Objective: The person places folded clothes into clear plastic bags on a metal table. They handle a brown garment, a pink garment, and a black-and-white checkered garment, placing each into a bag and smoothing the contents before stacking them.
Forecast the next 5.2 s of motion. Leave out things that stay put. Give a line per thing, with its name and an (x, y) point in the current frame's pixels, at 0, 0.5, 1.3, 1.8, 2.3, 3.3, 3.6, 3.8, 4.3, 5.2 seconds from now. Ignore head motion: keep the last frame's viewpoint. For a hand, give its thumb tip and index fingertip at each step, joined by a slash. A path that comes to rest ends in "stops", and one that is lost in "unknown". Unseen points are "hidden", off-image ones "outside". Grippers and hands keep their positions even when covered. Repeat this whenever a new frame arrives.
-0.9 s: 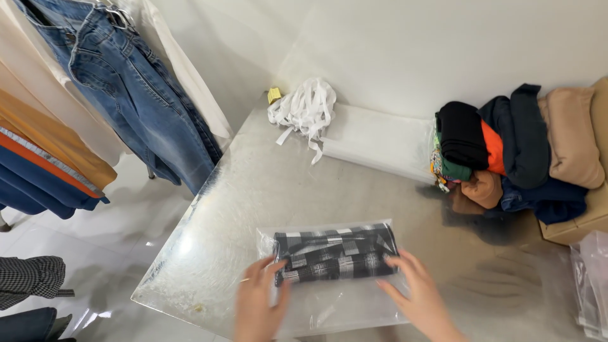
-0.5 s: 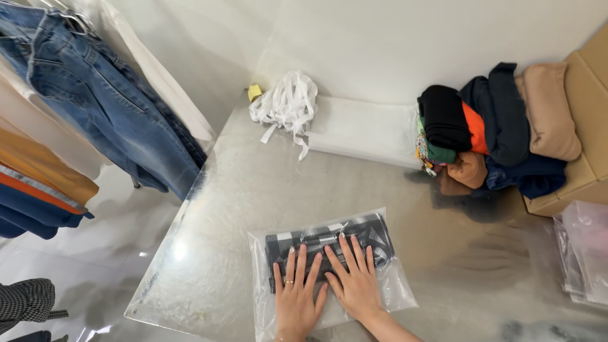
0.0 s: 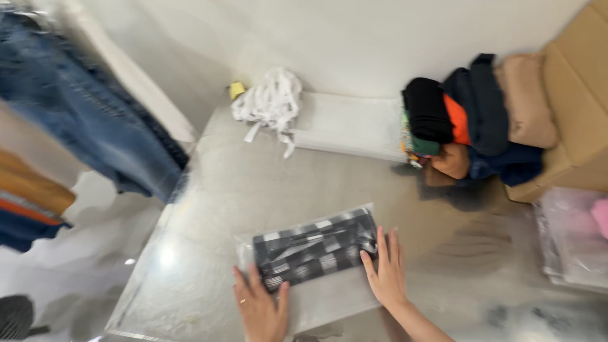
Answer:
bagged black-and-white checkered garment: (314, 256) (303, 265) (517, 248) outside (566, 260) (574, 268) (574, 264) (569, 258) (594, 248) (594, 248)
left hand: (287, 285)/(250, 265) (260, 266)/(255, 280) (523, 203)/(516, 230) (600, 215)/(600, 236) (589, 199)/(588, 211) outside outside outside/(596, 204) (371, 234)/(361, 214) (313, 225)/(309, 206)
right hand: (364, 253)/(380, 227) (378, 248)/(380, 259) outside outside outside outside outside outside (566, 230)/(569, 213) (382, 166)/(377, 160)

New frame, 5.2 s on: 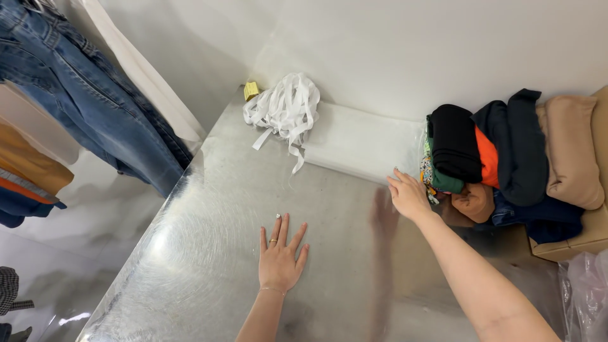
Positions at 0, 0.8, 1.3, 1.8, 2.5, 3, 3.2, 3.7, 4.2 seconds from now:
empty clear plastic zip bag: (366, 143) (367, 144) (356, 260) (347, 263) (306, 283) (294, 279) (292, 295) (306, 305) (307, 309)
left hand: (307, 245)/(306, 223) (310, 241)/(309, 219) (296, 245)/(292, 227) (294, 271)/(283, 251) (250, 300)/(248, 285) (299, 248)/(278, 222) (357, 194)/(348, 177) (366, 202)/(371, 215) (365, 225)/(356, 233)
right hand: (391, 187)/(387, 179) (388, 176)/(386, 181) (366, 312)/(361, 301) (423, 282)/(422, 281) (405, 282)/(423, 265) (387, 313)/(392, 312) (391, 331)/(392, 337) outside outside/(399, 337)

